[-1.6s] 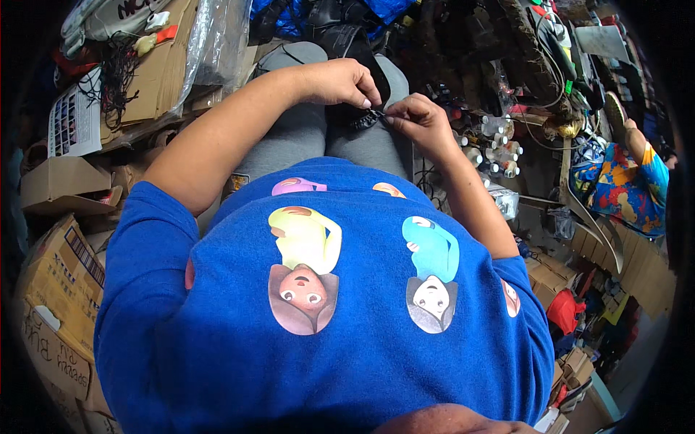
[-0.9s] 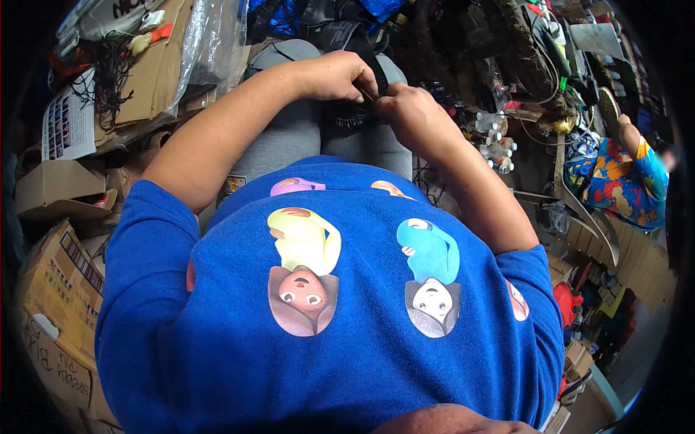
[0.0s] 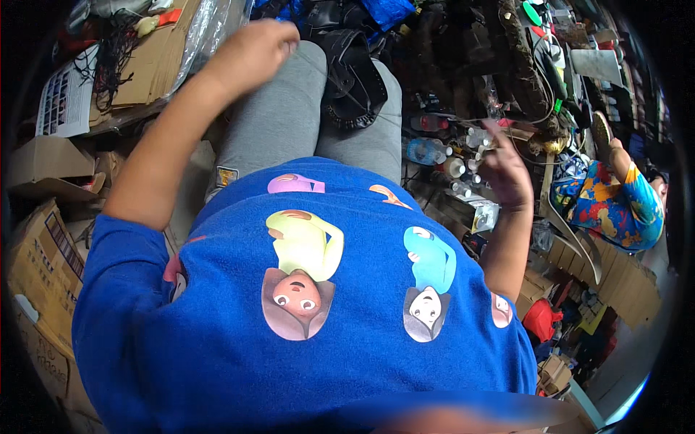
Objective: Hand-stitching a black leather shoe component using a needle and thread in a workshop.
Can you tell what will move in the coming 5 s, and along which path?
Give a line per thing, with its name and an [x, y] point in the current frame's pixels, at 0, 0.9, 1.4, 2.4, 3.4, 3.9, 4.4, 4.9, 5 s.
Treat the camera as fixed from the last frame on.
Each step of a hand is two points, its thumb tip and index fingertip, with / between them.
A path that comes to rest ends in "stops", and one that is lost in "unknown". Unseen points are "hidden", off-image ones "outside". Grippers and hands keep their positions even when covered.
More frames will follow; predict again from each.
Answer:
black leather shoe upper: [353, 79] [353, 79] [354, 78] [357, 93] [359, 104] stops
sewing needle with black thread: [295, 46] hidden hidden [382, 104] [374, 119] stops
sewing needle with black thread: [486, 124] hidden hidden [402, 148] [389, 135] [388, 134] [381, 128] stops
left hand: [298, 51]/[301, 48] [244, 26]/[243, 8] [327, 60]/[310, 45] [383, 120]/[369, 103] [370, 114]/[382, 114] stops
right hand: [499, 152]/[487, 124] [449, 122]/[455, 100] [363, 123]/[375, 110] [403, 155]/[419, 174] [402, 141]/[394, 129] [391, 147]/[386, 129] [395, 136]/[387, 125] stops

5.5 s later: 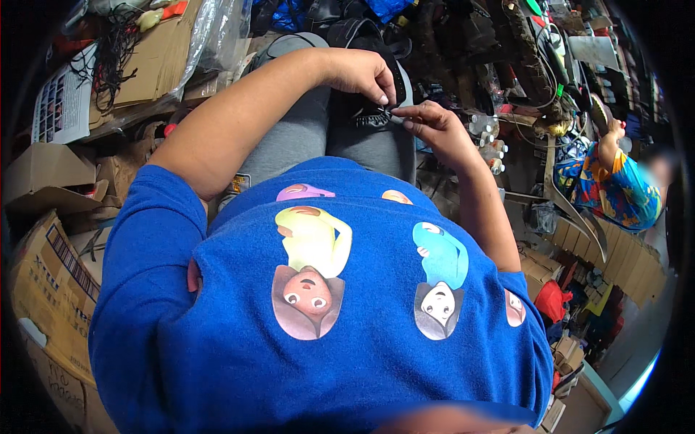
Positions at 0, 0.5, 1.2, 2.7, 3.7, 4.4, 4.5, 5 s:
black leather shoe upper: [366, 95] [367, 96] [365, 97] [370, 97] [359, 68] [371, 74] [382, 75] [421, 92]
left hand: [380, 106]/[390, 104] [376, 105]/[389, 106] [380, 107]/[387, 106] [381, 104]/[386, 105] [463, 246]/[472, 226] unknown
right hand: [405, 128]/[394, 113] [410, 135]/[395, 117] [409, 129]/[395, 116] [407, 131]/[395, 116] [382, 105]/[388, 107] [393, 107]/[402, 113] [397, 108]/[405, 114] [420, 125]/[427, 134]

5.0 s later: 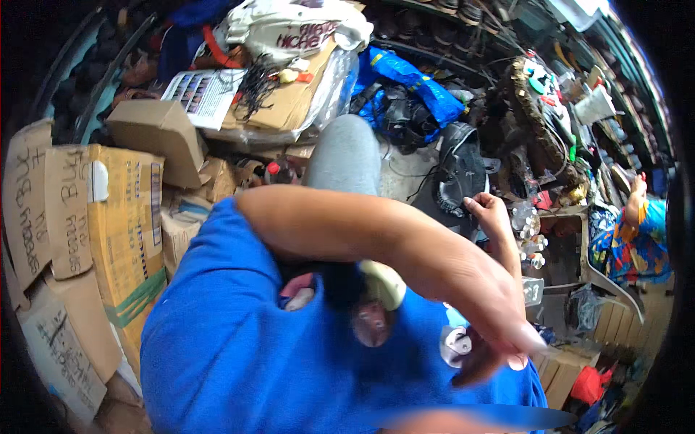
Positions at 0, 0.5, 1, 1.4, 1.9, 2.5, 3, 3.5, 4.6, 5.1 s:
black leather shoe upper: [460, 171] [451, 147] [445, 159] [453, 163] [431, 184] [435, 191] [440, 199] [430, 154] [420, 153] [427, 161]
left hand: [517, 336]/[482, 373] [365, 172]/[365, 138] [381, 153]/[378, 129] [390, 104]/[391, 88] [373, 10]/[384, 8] outside [430, 184]/[401, 181] [412, 121]/[414, 97] [422, 154]/[420, 161] unknown
right hand: [460, 198]/[466, 206] [457, 158]/[463, 165] [456, 166]/[460, 169] [465, 174]/[470, 179] [443, 223]/[449, 226] [444, 238]/[451, 240] [442, 245]/[449, 243] [439, 178]/[443, 182] [428, 175]/[434, 182] [429, 181]/[436, 183]

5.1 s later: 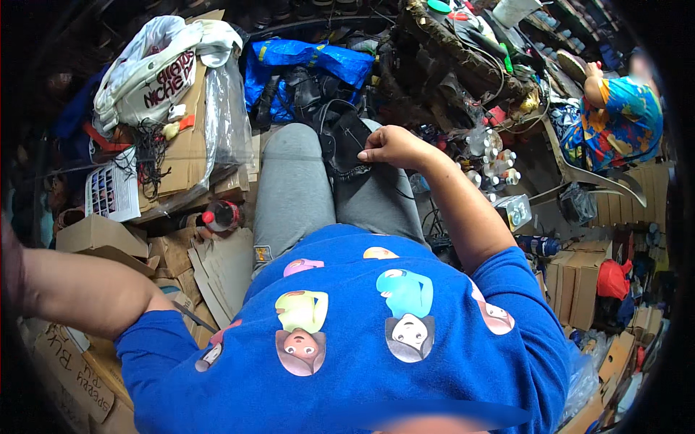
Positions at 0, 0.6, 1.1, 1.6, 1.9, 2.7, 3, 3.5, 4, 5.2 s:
black leather shoe upper: [345, 139] [342, 141] [344, 154] [342, 152] [341, 151] [347, 152] [347, 153] [343, 140] stops
sewing needle with black thread: hidden hidden [364, 152] [360, 154] [359, 154] [364, 154] [364, 156] [326, 147] [327, 170] [354, 164]
right hand: [357, 159]/[366, 156] [385, 164]/[375, 154] [390, 162]/[376, 153] [388, 164]/[376, 154] [386, 161]/[376, 154] [386, 157]/[377, 155] [386, 159]/[378, 155] [384, 166]/[372, 158] [391, 174]/[371, 161] [387, 169]/[370, 160]

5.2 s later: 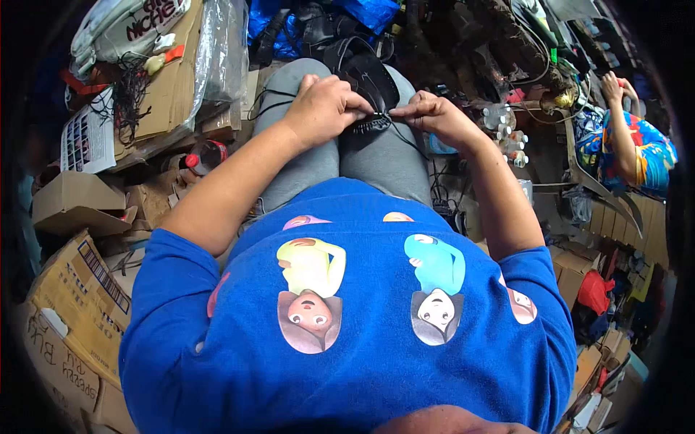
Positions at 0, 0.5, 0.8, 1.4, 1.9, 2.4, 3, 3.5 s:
left hand: [357, 114]/[366, 112] [362, 108]/[368, 103] [359, 107]/[366, 105] [357, 113]/[367, 107] [343, 104]/[356, 106] [354, 119]/[357, 113] [347, 112]/[357, 110] [368, 112]/[366, 103]
right hand: [408, 127]/[392, 113] [404, 121]/[390, 111] [405, 122]/[391, 111] [402, 126]/[387, 112] [402, 123]/[389, 110] [397, 126]/[387, 110] [400, 125]/[390, 110] [393, 112]/[387, 104]

